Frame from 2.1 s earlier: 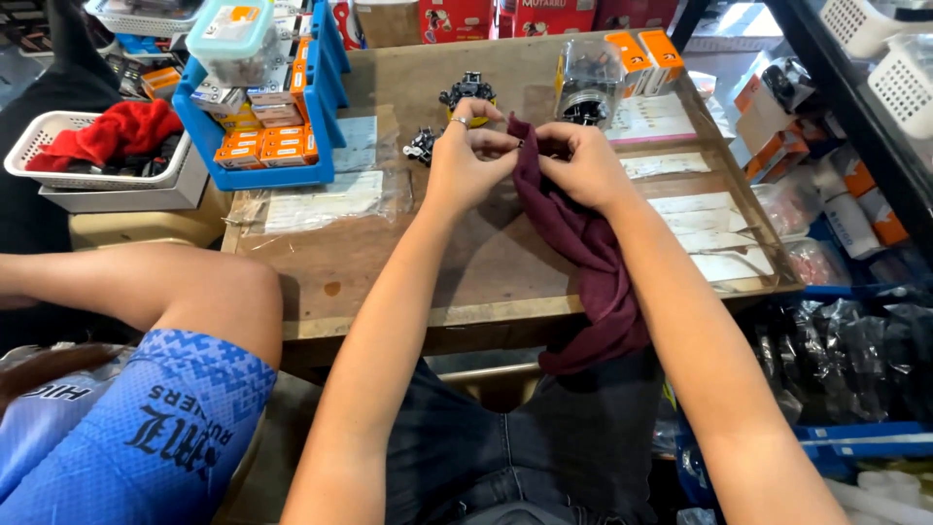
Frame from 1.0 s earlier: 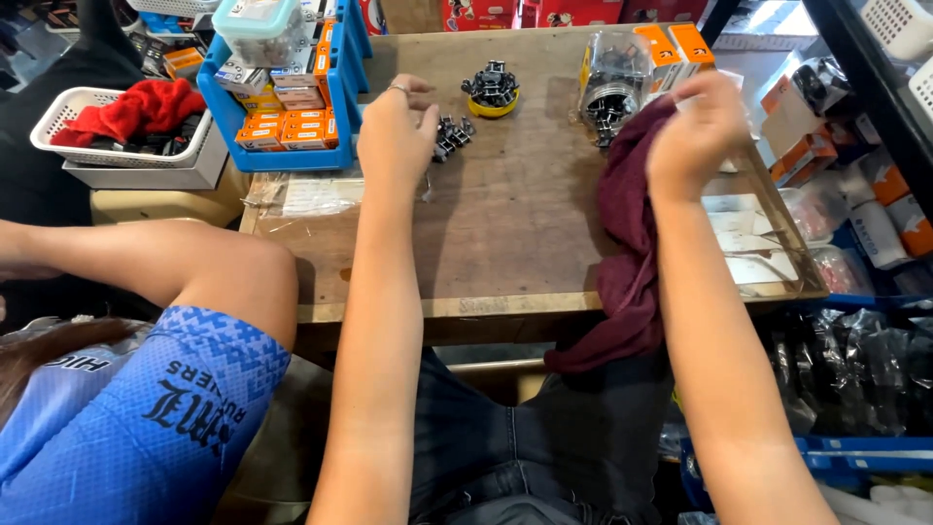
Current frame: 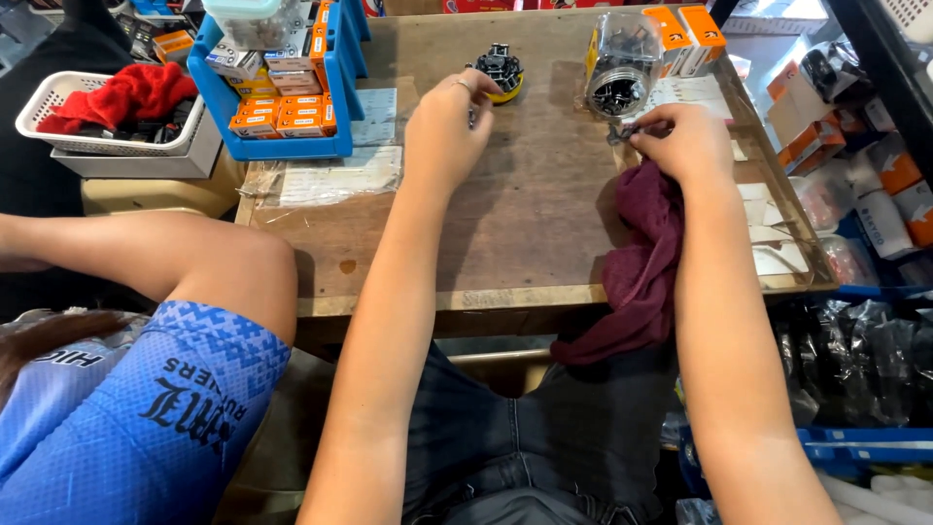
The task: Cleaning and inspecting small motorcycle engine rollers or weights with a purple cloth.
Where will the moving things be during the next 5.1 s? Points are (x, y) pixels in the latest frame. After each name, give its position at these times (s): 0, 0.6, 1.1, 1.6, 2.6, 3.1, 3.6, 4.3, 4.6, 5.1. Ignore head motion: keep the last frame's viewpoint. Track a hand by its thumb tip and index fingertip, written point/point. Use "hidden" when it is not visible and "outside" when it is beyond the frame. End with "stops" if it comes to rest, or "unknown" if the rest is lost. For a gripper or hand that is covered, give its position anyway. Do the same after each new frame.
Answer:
purple cloth: (641, 262) (641, 262) (641, 262) (641, 262) (641, 262) (641, 262) (629, 249) (621, 254) stops
small black metal engine part: (620, 133) (592, 141) (546, 164) (539, 161) (542, 167) (541, 147) (555, 137) (541, 134) (553, 136) (573, 110)
left hand: (482, 110)/(494, 95) (520, 147)/(529, 132) (534, 171)/(535, 159) (528, 176)/(535, 151) (530, 174)/(534, 154) (533, 156)/(531, 143) (544, 148)/(539, 110) (535, 143)/(529, 108) (542, 146)/(534, 118) (548, 134)/(568, 102)
right hand: (637, 143)/(644, 128) (601, 140)/(606, 134) (564, 145)/(563, 136) (560, 151)/(558, 142) (594, 134)/(592, 117) (599, 137)/(601, 112) (595, 103)/(606, 81) (576, 140)/(565, 94) (557, 158)/(562, 108) (581, 117)/(583, 114)

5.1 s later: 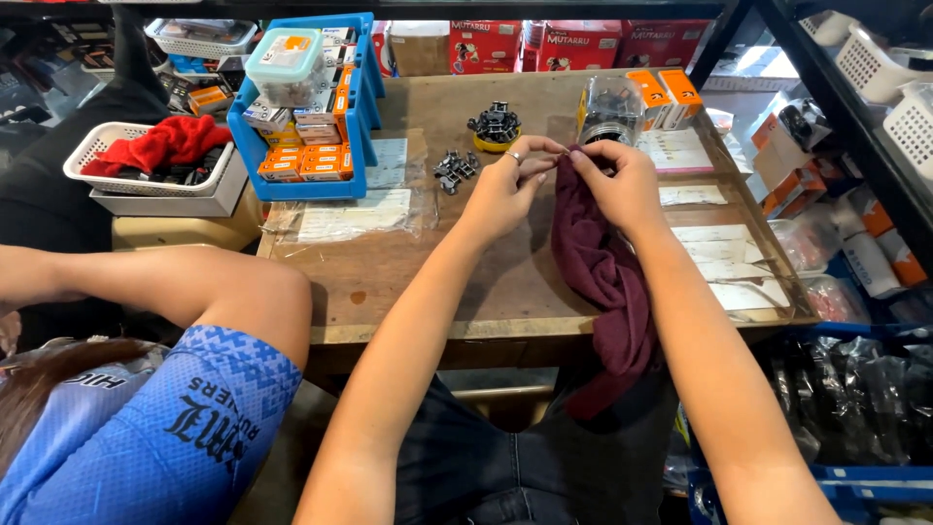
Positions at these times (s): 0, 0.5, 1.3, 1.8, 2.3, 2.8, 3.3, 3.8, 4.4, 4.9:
small black metal engine part: (564, 155) (572, 155) (559, 164) (555, 180) stops
left hand: (543, 176)/(560, 148) (545, 185)/(569, 154) (532, 180)/(542, 158) (537, 189)/(542, 173) (536, 190)/(537, 172) (541, 187)/(539, 168) (549, 187)/(551, 175) (545, 178)/(537, 183) (543, 177)/(529, 184) (544, 185)/(547, 173)
right hand: (573, 160)/(575, 158) (584, 162)/(580, 151) (570, 179)/(568, 164) (558, 189)/(564, 178) (561, 195)/(557, 180) (564, 192)/(560, 176) (562, 193)/(564, 180) stops

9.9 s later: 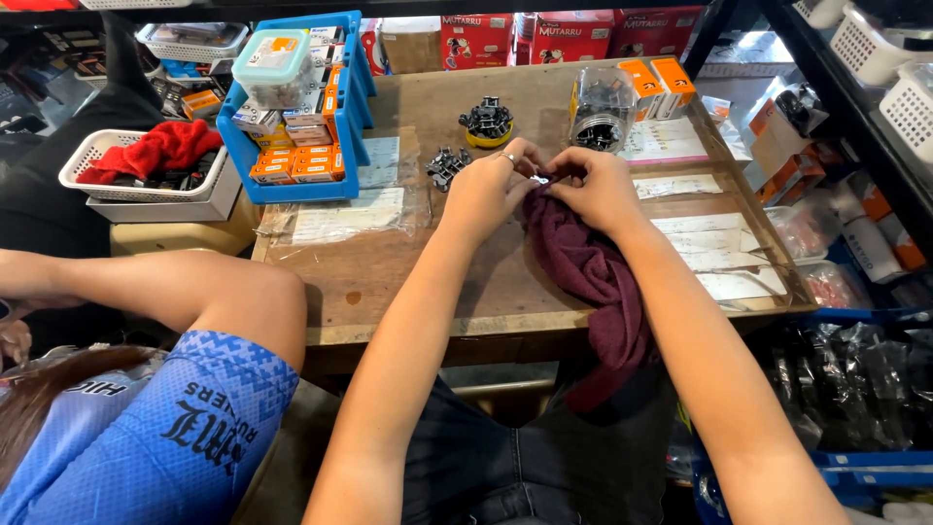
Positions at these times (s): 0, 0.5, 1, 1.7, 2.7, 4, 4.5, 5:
left hand: (531, 185)/(532, 161) (531, 184)/(528, 162) (534, 175)/(523, 152) (529, 193)/(521, 164) (539, 181)/(519, 124) (523, 166)/(505, 120) (522, 165)/(508, 112) (537, 174)/(528, 124)
right hand: (556, 195)/(553, 175) (556, 188)/(548, 171) (553, 186)/(546, 166) (550, 194)/(543, 174) (558, 168)/(553, 151) (553, 175)/(553, 160) stops

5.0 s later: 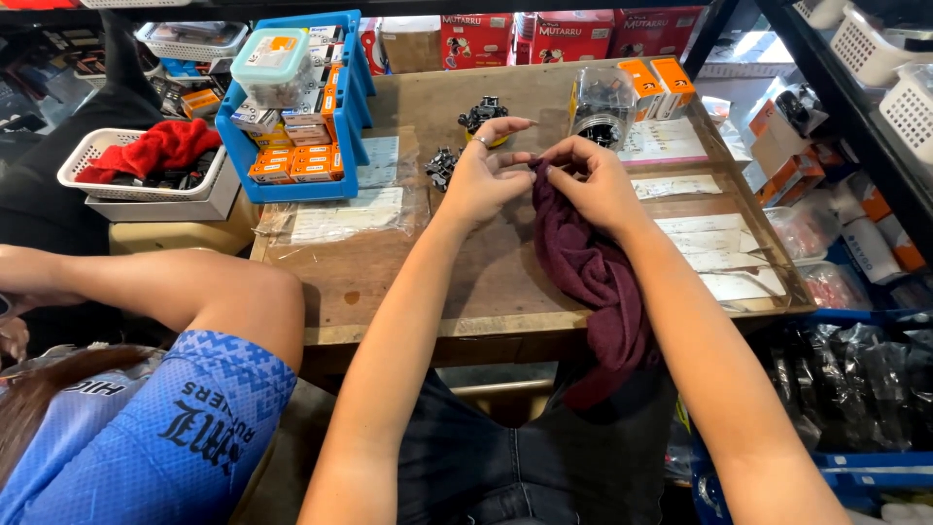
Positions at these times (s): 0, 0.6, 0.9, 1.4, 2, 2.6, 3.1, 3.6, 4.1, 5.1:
small black metal engine part: (535, 166) (532, 167) (535, 166) (524, 175) (510, 184) (526, 177) (536, 172) (535, 179) (536, 184) (530, 168)
left hand: (536, 175)/(527, 125) (528, 151)/(512, 119) (523, 146)/(507, 113) (520, 150)/(507, 124) (508, 144)/(501, 131) (516, 151)/(510, 127) (520, 150)/(513, 125) (525, 165)/(519, 134) (527, 165)/(532, 132) (498, 141)/(495, 118)
right hand: (547, 173)/(544, 159) (534, 181)/(538, 159) (539, 173)/(542, 156) (530, 195)/(535, 168) (540, 178)/(542, 171) (531, 195)/(530, 167) (535, 186)/(541, 176) (531, 196)/(536, 179) (537, 200)/(537, 199) (546, 171)/(528, 158)

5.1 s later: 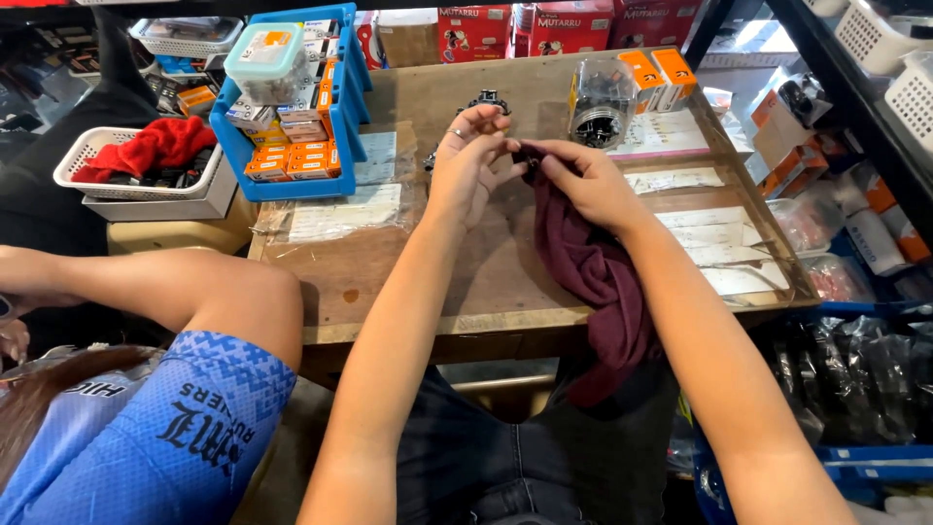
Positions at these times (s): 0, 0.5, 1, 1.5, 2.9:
left hand: (497, 135)/(493, 111) (506, 141)/(503, 115) (526, 156)/(530, 130) (522, 150)/(524, 126) (517, 155)/(517, 124)
right hand: (546, 165)/(527, 152) (543, 178)/(536, 154) (539, 176)/(533, 173) (537, 171)/(525, 166) (540, 182)/(535, 175)

